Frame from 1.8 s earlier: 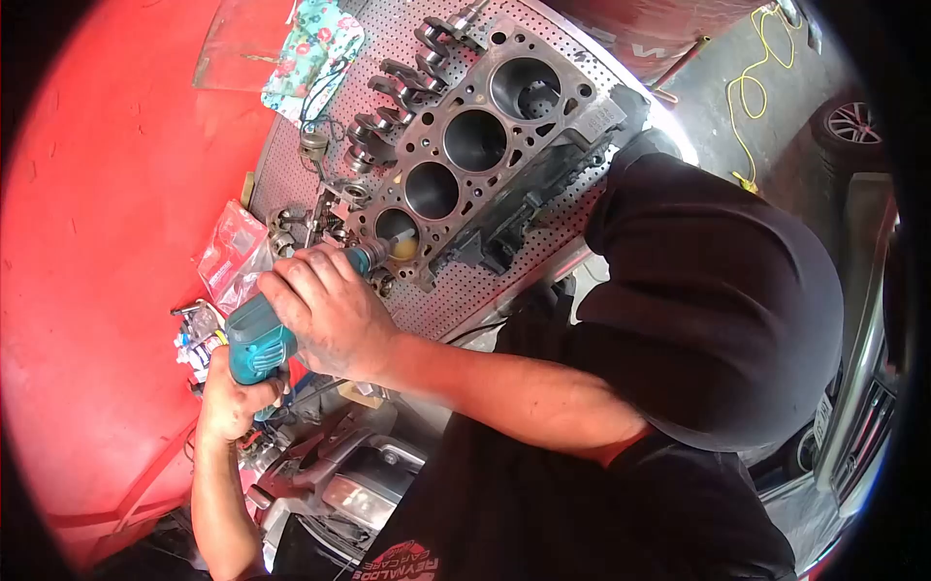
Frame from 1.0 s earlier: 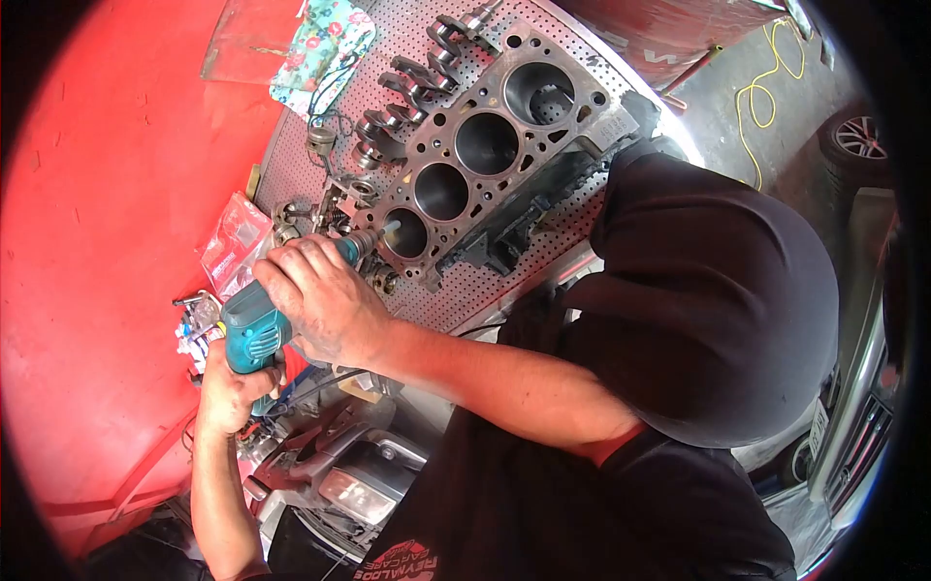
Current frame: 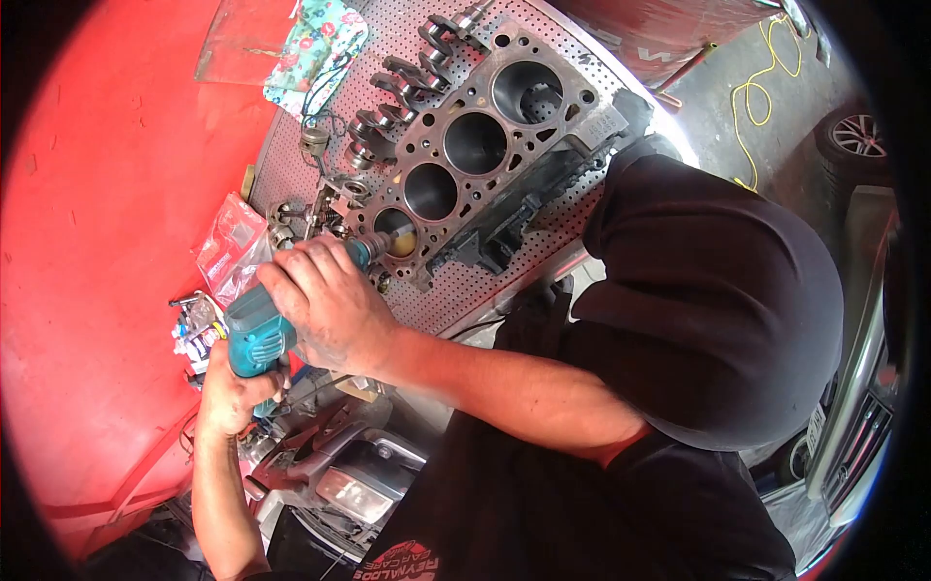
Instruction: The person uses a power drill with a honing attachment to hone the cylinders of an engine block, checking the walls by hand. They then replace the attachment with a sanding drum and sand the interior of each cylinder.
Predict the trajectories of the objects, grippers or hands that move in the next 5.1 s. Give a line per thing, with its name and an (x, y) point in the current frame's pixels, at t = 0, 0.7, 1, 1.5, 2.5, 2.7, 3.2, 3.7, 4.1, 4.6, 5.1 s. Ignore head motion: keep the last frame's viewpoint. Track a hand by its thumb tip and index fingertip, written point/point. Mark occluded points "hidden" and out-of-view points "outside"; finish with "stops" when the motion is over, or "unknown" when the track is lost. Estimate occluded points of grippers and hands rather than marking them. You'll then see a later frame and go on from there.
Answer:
teal power drill with sanding attachment: (276, 309) (267, 352) (289, 400) (347, 435) (360, 443) (367, 443) (368, 442) (370, 440) (368, 437) (373, 437) (372, 427)
left hand: (276, 382)/(282, 362) (285, 412)/(284, 381) (293, 473)/(290, 410) (327, 443)/(335, 411) (346, 453)/(360, 422) (352, 452)/(367, 420) (354, 451)/(368, 420) (355, 448)/(370, 419) (352, 446)/(370, 419) (356, 444)/(378, 419) (354, 433)/(376, 411)
right hand: (298, 326)/(263, 266) (277, 358)/(240, 326) (293, 433)/(268, 437) (346, 465)/(324, 464) (417, 218)/(412, 219) (434, 242)/(412, 231) (422, 273)/(416, 241) (365, 262)/(371, 250) (388, 297)/(408, 249) (406, 292)/(419, 255) (465, 219)/(464, 205)

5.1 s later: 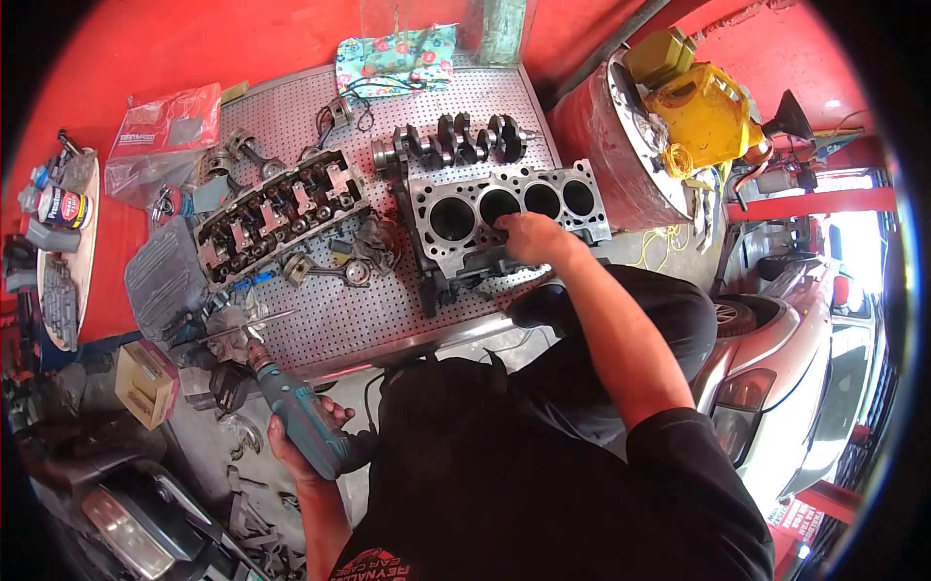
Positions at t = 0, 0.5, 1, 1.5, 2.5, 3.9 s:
teal power drill with sanding attachment: (298, 414) (298, 412) (297, 411) (297, 413) (296, 420) (302, 437)
left hand: (266, 418)/(310, 394) (268, 414)/(311, 390) (268, 415)/(309, 391) (268, 416)/(309, 394) (267, 424)/(304, 400) (275, 446)/(308, 419)
right hand: (511, 241)/(502, 234) (511, 206)/(529, 169) (511, 202)/(526, 165) (513, 204)/(535, 168) (544, 217)/(518, 213) (531, 214)/(520, 215)

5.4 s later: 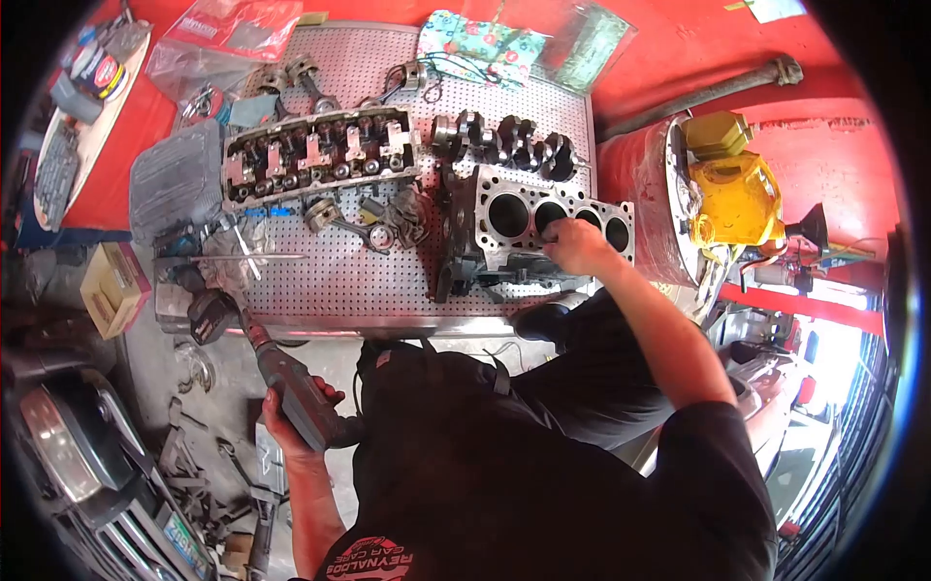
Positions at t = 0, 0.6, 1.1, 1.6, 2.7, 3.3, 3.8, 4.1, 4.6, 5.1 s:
teal power drill with sanding attachment: (292, 388) (302, 367) (314, 357) (307, 379) (461, 272) (599, 228) (613, 208) (609, 203) (616, 193) (623, 197)
left hand: (263, 391)/(305, 372) (269, 356)/(313, 347) (282, 349)/(327, 341) (278, 380)/(315, 363) (463, 244)/(426, 271) (629, 307)/(550, 238) (606, 251)/(584, 209) (600, 229)/(593, 207) (615, 195)/(610, 193) (624, 200)/(618, 198)
right hand: (547, 248)/(549, 241) (529, 172)/(523, 185) (543, 281)/(549, 240) (534, 272)/(546, 237) (456, 285)/(506, 221) (593, 222)/(612, 198) (605, 221)/(658, 193) (604, 213)/(649, 196) (596, 204)/(657, 195) (603, 208)/(661, 199)

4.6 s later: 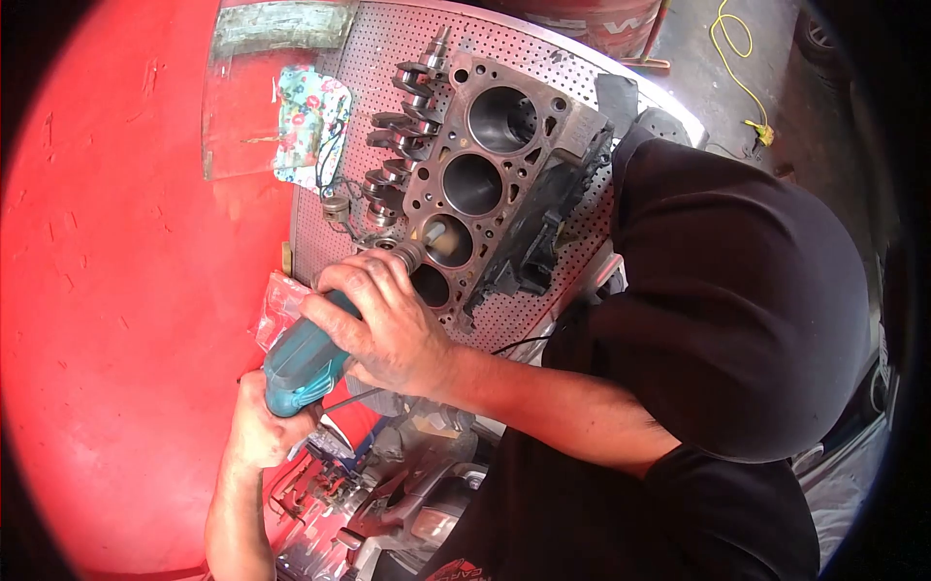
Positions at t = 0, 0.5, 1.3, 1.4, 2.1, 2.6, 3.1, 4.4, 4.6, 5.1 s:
teal power drill with sanding attachment: (327, 338) (329, 334) (337, 336) (335, 333) (334, 348) (343, 345) (327, 337) (336, 338) (341, 340) (341, 351)
left hand: (313, 410)/(318, 391) (313, 408)/(318, 392) (318, 412)/(323, 392) (317, 410)/(323, 392) (322, 418)/(325, 390) (333, 415)/(336, 389) (321, 411)/(323, 394) (320, 410)/(325, 395) (324, 411)/(331, 393) (325, 418)/(331, 403)
right hand: (350, 346)/(305, 299) (354, 340)/(309, 291) (360, 342)/(318, 296) (358, 337)/(316, 291) (359, 362)/(313, 313) (371, 358)/(323, 311) (355, 356)/(299, 300) (363, 350)/(314, 305) (368, 351)/(324, 307) (369, 363)/(326, 319)

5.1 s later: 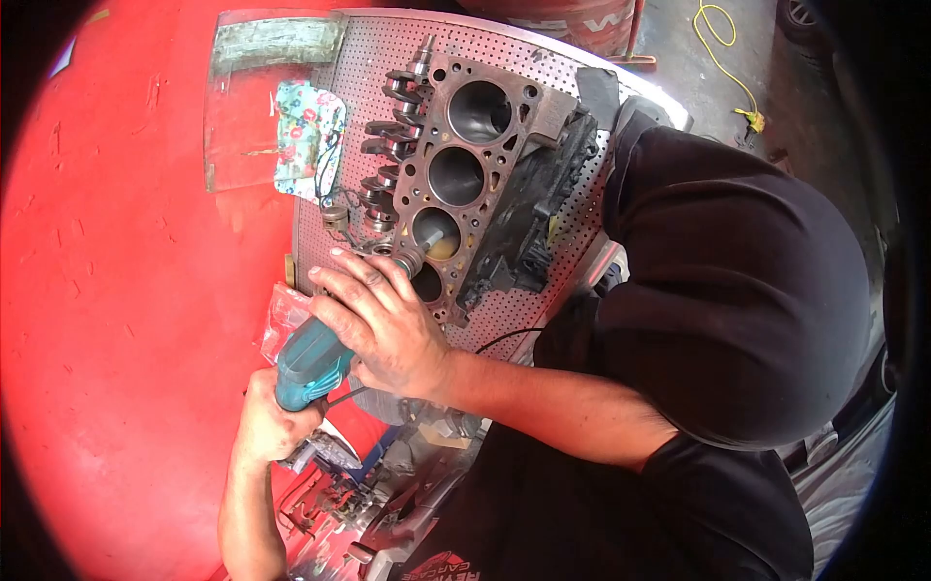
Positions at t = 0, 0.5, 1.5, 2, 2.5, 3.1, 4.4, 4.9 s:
right hand: (359, 350)/(314, 300) (349, 332)/(311, 285) (355, 338)/(312, 288) (362, 342)/(320, 290) (338, 343)/(303, 298) (359, 348)/(315, 300) (361, 349)/(319, 304) unknown

